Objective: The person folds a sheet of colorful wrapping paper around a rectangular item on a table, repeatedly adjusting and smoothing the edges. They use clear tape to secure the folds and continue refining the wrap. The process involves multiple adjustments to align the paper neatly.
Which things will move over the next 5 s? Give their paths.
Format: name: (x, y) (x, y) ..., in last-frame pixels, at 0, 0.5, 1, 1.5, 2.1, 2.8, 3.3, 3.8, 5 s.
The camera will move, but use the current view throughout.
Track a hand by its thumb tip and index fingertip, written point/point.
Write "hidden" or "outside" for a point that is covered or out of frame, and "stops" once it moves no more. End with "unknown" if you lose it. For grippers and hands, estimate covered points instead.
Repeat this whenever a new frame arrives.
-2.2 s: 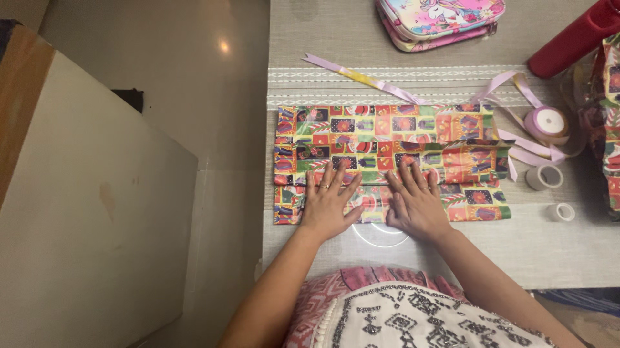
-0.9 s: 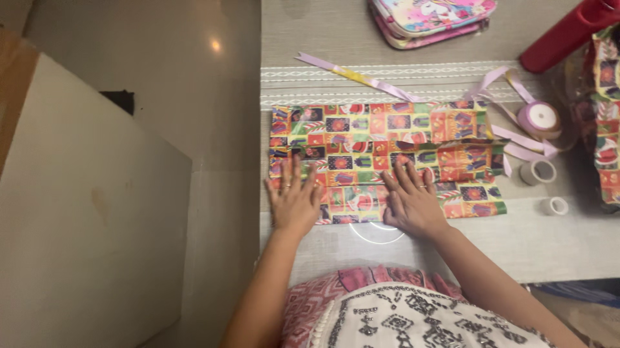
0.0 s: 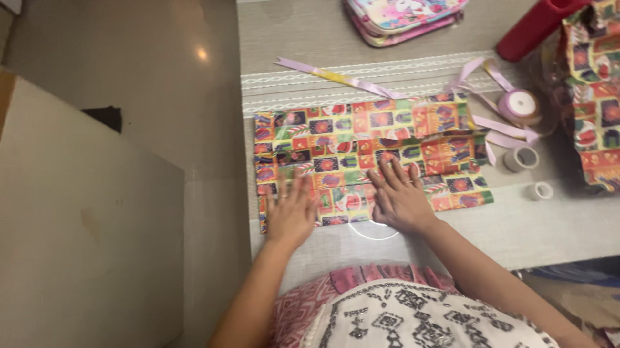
colorful folded wrapping paper sheet: (370, 160) (367, 162) (367, 161) (368, 159) (368, 165) (366, 165) (364, 158) (357, 168) (356, 159)
left hand: (317, 201)/(305, 174) (362, 196)/(361, 169) (368, 195)/(372, 171) (370, 197)/(379, 177) (370, 199)/(381, 177) (357, 202)/(360, 178) (296, 203)/(273, 179) (360, 207)/(348, 178) (279, 195)/(268, 174)
right hand: (378, 199)/(372, 170) (381, 197)/(376, 168) (407, 183)/(414, 156) (427, 179)/(441, 153) (435, 181)/(461, 154) (423, 194)/(432, 162) (444, 184)/(463, 151) (362, 207)/(365, 172) (429, 180)/(442, 149)

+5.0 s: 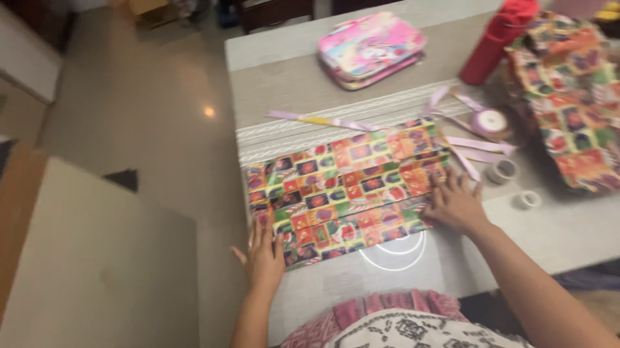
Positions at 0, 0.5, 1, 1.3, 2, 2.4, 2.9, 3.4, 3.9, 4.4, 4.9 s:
colorful folded wrapping paper sheet: (351, 193) (350, 192) (343, 193) (338, 190) (337, 195) (340, 196) (336, 199) (348, 196) (342, 192) stops
left hand: (280, 236)/(269, 217) (278, 218)/(275, 182) (278, 226)/(269, 189) (263, 232)/(227, 203) (252, 231)/(241, 224) (254, 234)/(245, 231) (250, 237)/(241, 229) (258, 234)/(241, 227) (314, 246)/(298, 221) (320, 239)/(312, 223) (308, 229)/(303, 216)
right hand: (425, 206)/(434, 174) (361, 194)/(346, 165) (321, 214)/(297, 181) (314, 209)/(307, 189) (317, 212)/(306, 206) (336, 212)/(322, 190) (428, 190)/(417, 171) (314, 211)/(297, 198) (313, 221)/(302, 203) (309, 220)/(295, 203) (354, 196)/(340, 182)

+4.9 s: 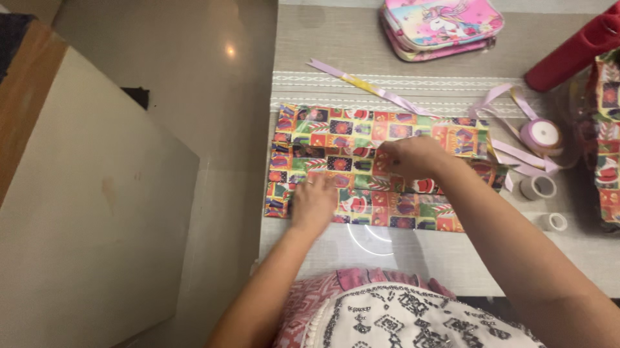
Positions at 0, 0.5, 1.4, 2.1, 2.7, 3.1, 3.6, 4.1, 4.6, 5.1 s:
colorful folded wrapping paper sheet: (382, 168) (382, 169) (375, 172) (381, 177) (380, 180) (377, 184) (378, 182) (376, 180) (372, 182) (395, 171)
left hand: (336, 194)/(334, 180) (387, 205)/(385, 185) (413, 202)/(419, 183) (284, 169)/(267, 140) (276, 165)/(270, 162) (280, 176)/(276, 168) (280, 181)/(276, 173) (271, 184)/(272, 176) (369, 137)/(388, 133) (445, 230)/(472, 204)
right hand: (393, 174)/(382, 156) (392, 176)/(378, 164) (435, 191)/(410, 169) (480, 207)/(473, 179) (482, 203)/(478, 188) (480, 209)/(480, 198) (481, 219)/(481, 199) (481, 226)/(482, 214) (480, 225)/(482, 214) (501, 218)/(513, 190)

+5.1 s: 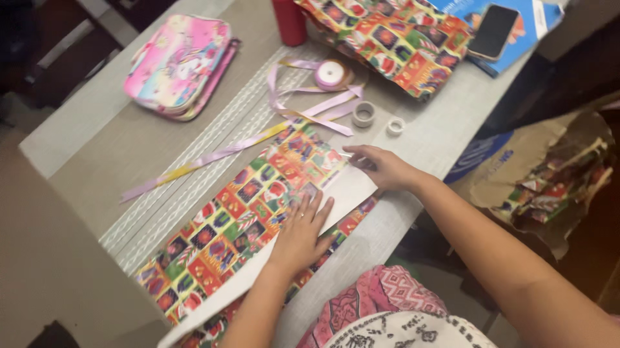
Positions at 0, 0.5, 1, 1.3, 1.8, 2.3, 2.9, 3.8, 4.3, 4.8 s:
colorful folded wrapping paper sheet: (257, 235) (263, 219) (276, 213) (274, 210) (270, 221) (254, 207) (264, 213) (267, 212) (265, 214) (258, 218)
left hand: (334, 235)/(330, 197) (325, 229)/(327, 197) (328, 235)/(329, 204) (335, 237)/(333, 205) (342, 235)/(334, 208) (326, 225)/(319, 195) (356, 213)/(339, 187) (360, 210)/(342, 186) (358, 209)/(341, 186) (349, 215)/(336, 193)
right hand: (361, 176)/(347, 148) (376, 178)/(359, 149) (367, 176)/(354, 165) (356, 179)/(349, 166) (355, 178)/(351, 167) (365, 192)/(354, 185) (374, 196)/(358, 189) (376, 196)/(359, 188) (373, 199)/(347, 180) (357, 214)/(334, 188)

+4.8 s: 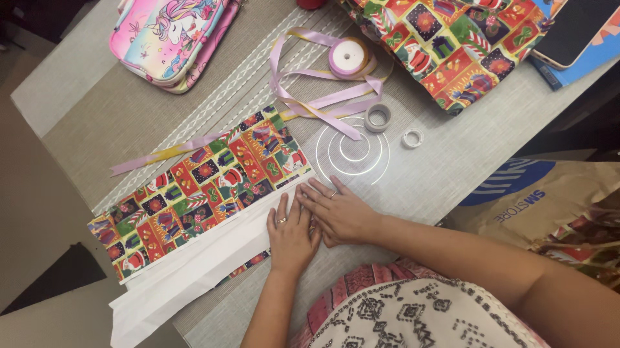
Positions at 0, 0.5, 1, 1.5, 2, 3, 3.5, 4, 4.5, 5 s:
colorful folded wrapping paper sheet: (213, 217) (208, 213) (222, 217) (216, 224) (224, 232) (233, 218) (231, 217) (229, 219) (235, 211) (236, 208)
left hand: (316, 223)/(307, 198) (311, 218)/(305, 194) (304, 228)/(287, 202) (233, 258)/(214, 241) (171, 317)/(150, 296) (175, 275)/(157, 275) (174, 278)/(146, 277) (169, 280)/(154, 284) (229, 259)/(209, 240) (243, 257)/(223, 236)
right hand: (322, 226)/(302, 195) (318, 217)/(303, 185) (321, 213)/(311, 183) (303, 233)/(284, 209) (320, 225)/(298, 196) (319, 226)/(298, 197) (319, 224)/(297, 195) (316, 222)/(295, 194) (320, 219)/(297, 190) (324, 218)/(297, 193)

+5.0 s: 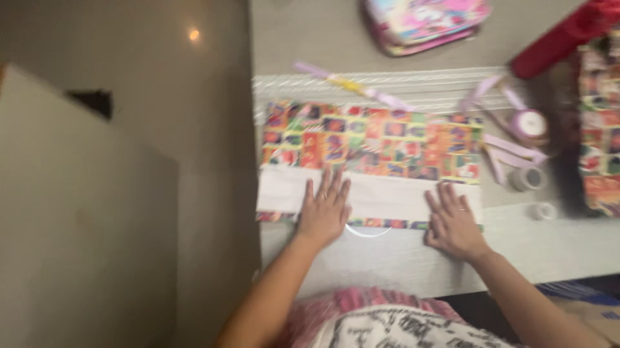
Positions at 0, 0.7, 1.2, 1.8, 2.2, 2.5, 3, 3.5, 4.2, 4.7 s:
left hand: (350, 208)/(347, 180) (399, 228)/(405, 201) (368, 220)/(376, 195) (327, 213)/(335, 186) (300, 204)/(304, 179) (306, 202)/(300, 173) (377, 217)/(381, 189) (343, 213)/(350, 186) (329, 213)/(333, 188) (299, 208)/(304, 183)
right hand: (432, 225)/(430, 191) (430, 229)/(427, 195) (429, 228)/(427, 196) (429, 228)/(426, 195) (431, 230)/(427, 195) (433, 226)/(428, 193) (383, 217)/(389, 185) (420, 215)/(439, 184) (442, 208)/(455, 177) (459, 207)/(461, 179)

